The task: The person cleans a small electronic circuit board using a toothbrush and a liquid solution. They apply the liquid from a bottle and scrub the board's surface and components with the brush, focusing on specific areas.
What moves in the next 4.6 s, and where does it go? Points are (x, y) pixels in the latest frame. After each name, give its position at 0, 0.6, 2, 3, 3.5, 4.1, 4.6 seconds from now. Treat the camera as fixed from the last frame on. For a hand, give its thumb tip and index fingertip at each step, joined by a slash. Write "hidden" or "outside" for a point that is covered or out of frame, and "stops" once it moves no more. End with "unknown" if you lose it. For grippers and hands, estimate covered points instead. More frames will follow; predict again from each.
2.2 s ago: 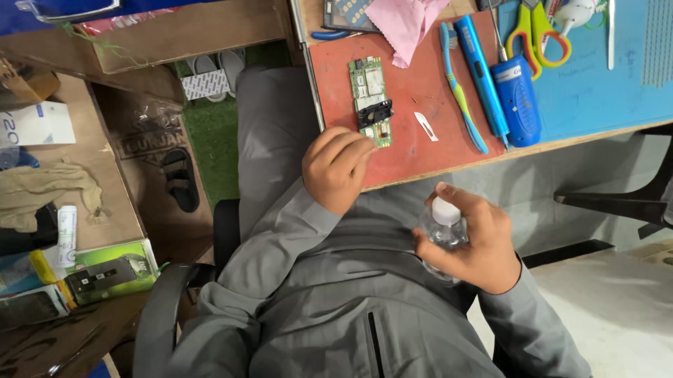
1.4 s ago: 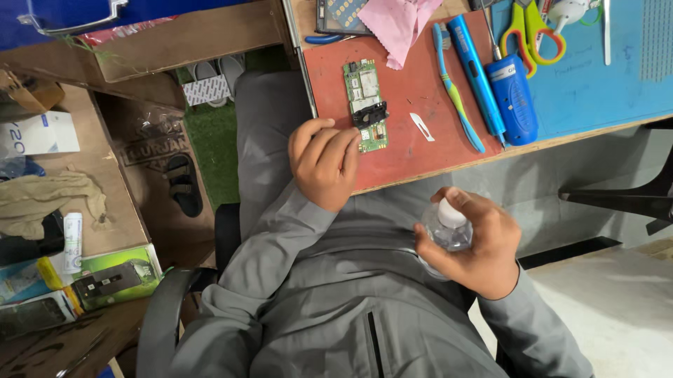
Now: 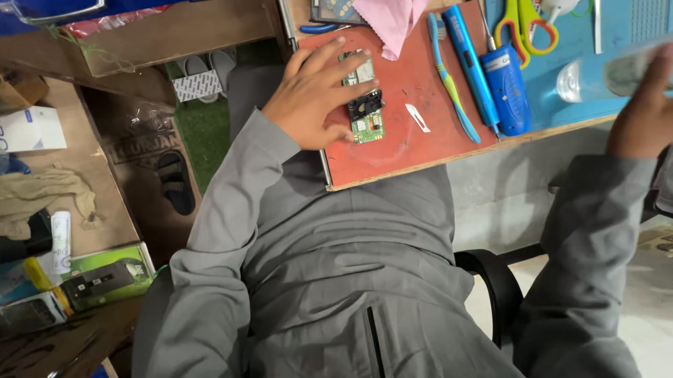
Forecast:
small green circuit board: (364, 98) (380, 114) (380, 116) (380, 107) stops
blue and green toothbrush: (449, 81) (441, 88) (411, 157) (417, 156) (410, 162) (416, 156) (421, 149)
clear plastic bottle with white cap: (618, 76) (637, 75) stops
left hand: (347, 142)/(375, 88) (368, 142)/(364, 98) (373, 133)/(370, 105) (374, 126)/(372, 96) (375, 129)/(373, 99) (375, 126)/(372, 95) (378, 126)/(373, 94)
right hand: (665, 68)/(645, 57) (451, 109)/(457, 102) (420, 166)/(412, 144) (426, 181)/(419, 145) (419, 177)/(414, 139) (424, 179)/(422, 141) (421, 177)/(419, 145)

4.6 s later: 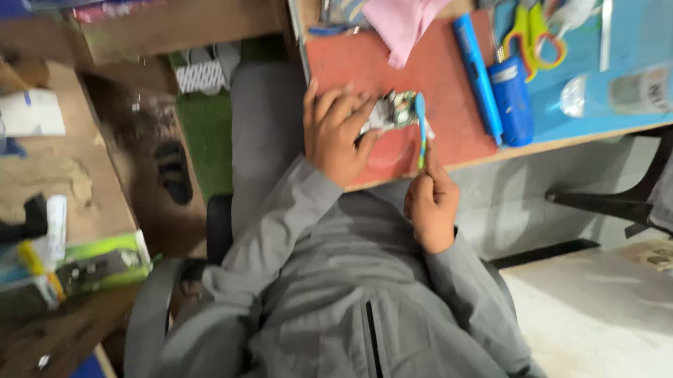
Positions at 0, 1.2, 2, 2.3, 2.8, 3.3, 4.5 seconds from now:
small green circuit board: (387, 112) (373, 118) (379, 118) stops
blue and green toothbrush: (423, 155) (452, 94) stops
clear plastic bottle with white cap: (628, 92) (628, 92) (643, 88) (598, 174) (446, 254) (458, 257) (442, 254)
left hand: (379, 131)/(375, 99) (367, 148)/(349, 121) (397, 90)/(402, 50) (362, 98)/(350, 72) (337, 140)/(338, 124) (343, 133)/(349, 122) (390, 162)/(392, 151)
right hand: (418, 183)/(418, 151) (507, 145)/(528, 114) (654, 77)/outside (571, 165)/(616, 144) (421, 245)/(455, 197) (436, 247)/(475, 198) (417, 254)/(439, 203)

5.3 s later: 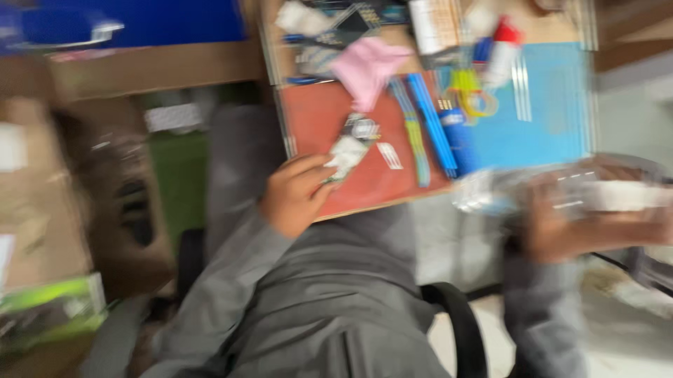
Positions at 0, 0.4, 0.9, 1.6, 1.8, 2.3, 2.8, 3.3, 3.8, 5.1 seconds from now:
blue and green toothbrush: (412, 133) (412, 133) (418, 126) (377, 177) (370, 184) (374, 182) (394, 171) (391, 168) (380, 174) (385, 179)
clear plastic bottle with white cap: (547, 192) (569, 129) (559, 133) stops
left hand: (337, 186)/(336, 168) (334, 186)/(335, 171) (336, 184)/(325, 163) stops
right hand: (547, 181)/(613, 178) (573, 127)/(609, 120) (412, 150)/(426, 136) (378, 181)/(377, 166) (377, 180)/(377, 166) (379, 184)/(380, 174) (379, 184)/(381, 169) (378, 182)/(383, 175) (379, 181)/(385, 169) (389, 181)/(390, 176)

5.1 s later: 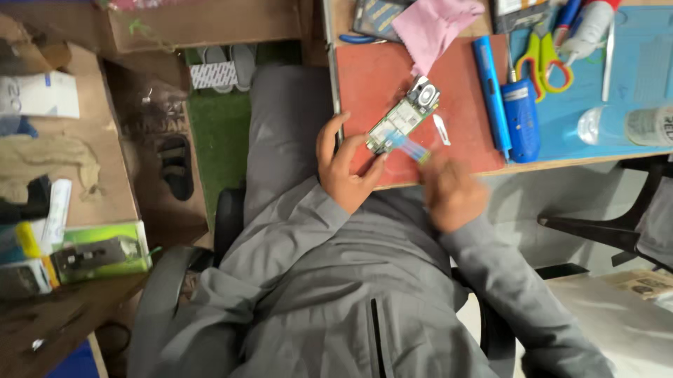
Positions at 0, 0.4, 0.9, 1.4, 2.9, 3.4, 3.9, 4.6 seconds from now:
blue and green toothbrush: (430, 161) (422, 161) (423, 162) (422, 159) (423, 167) (425, 173) (419, 162) (424, 177)
left hand: (379, 157)/(364, 140) (379, 156)/(364, 139) (381, 157)/(365, 141) (379, 155)/(363, 139) (378, 156)/(362, 138) (379, 153)/(362, 137) (385, 157)/(366, 150) (382, 162)/(364, 155)
right hand: (431, 163)/(433, 158) (424, 156)/(433, 146) (421, 155)/(432, 145) (426, 152)/(437, 141) (423, 166)/(432, 155) (418, 175)/(426, 163) (416, 176)/(425, 163) (415, 184)/(419, 178)

